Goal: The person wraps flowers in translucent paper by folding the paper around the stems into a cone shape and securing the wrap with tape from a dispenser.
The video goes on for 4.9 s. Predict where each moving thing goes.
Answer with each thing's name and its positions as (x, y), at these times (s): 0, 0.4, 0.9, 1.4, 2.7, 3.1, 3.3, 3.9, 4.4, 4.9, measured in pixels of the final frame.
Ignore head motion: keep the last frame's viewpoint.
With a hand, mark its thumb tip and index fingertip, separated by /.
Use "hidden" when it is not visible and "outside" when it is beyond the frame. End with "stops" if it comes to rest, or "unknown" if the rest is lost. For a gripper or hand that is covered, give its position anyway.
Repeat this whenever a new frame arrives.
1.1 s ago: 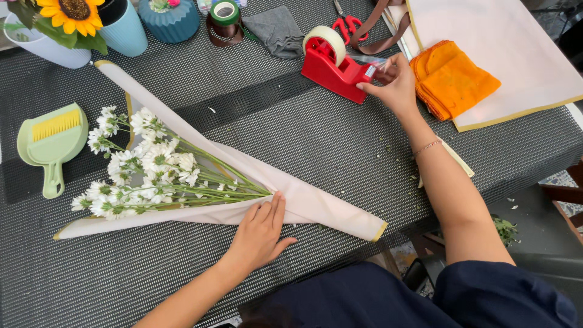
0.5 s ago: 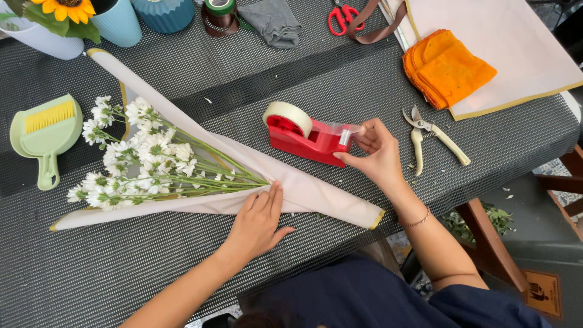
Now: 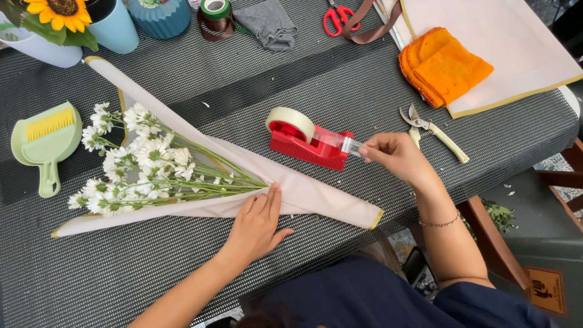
translucent pale pink wrapping paper cone: (257, 174) (252, 174) (239, 168) (236, 175) (228, 173) (228, 169) (231, 168) (227, 160) stops
piece of clear tape: (358, 149) (357, 148) (367, 150) hidden (280, 186) (274, 190) (273, 191) hidden hidden hidden
left hand: (295, 233)/(279, 191) (296, 232)/(281, 192) (261, 209)/(271, 184) (265, 213)/(281, 193) (287, 230)/(283, 195) (288, 211)/(269, 196) (292, 215)/(276, 197) (257, 179)/(263, 171) (271, 173)/(265, 173) (271, 176)/(268, 180)
right hand: (362, 151)/(359, 154) (356, 154)/(355, 143) (364, 153)/(365, 146) (341, 153)/(341, 151) (274, 191)/(274, 183) (274, 191)/(251, 160) (275, 191)/(248, 152) (273, 194)/(262, 154) (277, 177)/(271, 158) (280, 181)/(277, 174)

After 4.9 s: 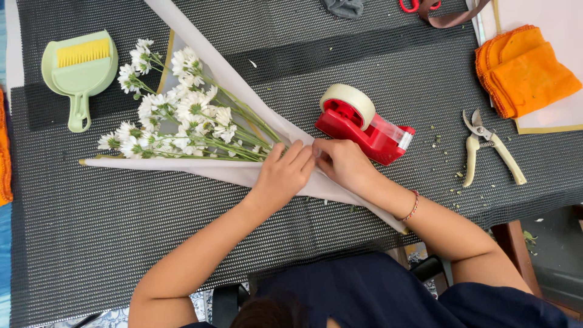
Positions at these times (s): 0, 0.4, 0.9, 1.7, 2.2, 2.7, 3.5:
translucent pale pink wrapping paper cone: (275, 129) (276, 134) (277, 139) (268, 137) (269, 159) (278, 144) (292, 141)
left hand: (313, 158)/(309, 161) (323, 177)/(313, 171) (336, 194)/(320, 170) (335, 194)/(319, 165) (334, 196)/(320, 169) (312, 196)/(313, 176) (326, 220)/(325, 203)
right hand: (317, 163)/(316, 156) (320, 167)/(319, 164) (248, 97)/(252, 76) (228, 39)/(238, 55) (227, 109)/(224, 76) (310, 160)/(286, 129) (361, 172)/(343, 154)

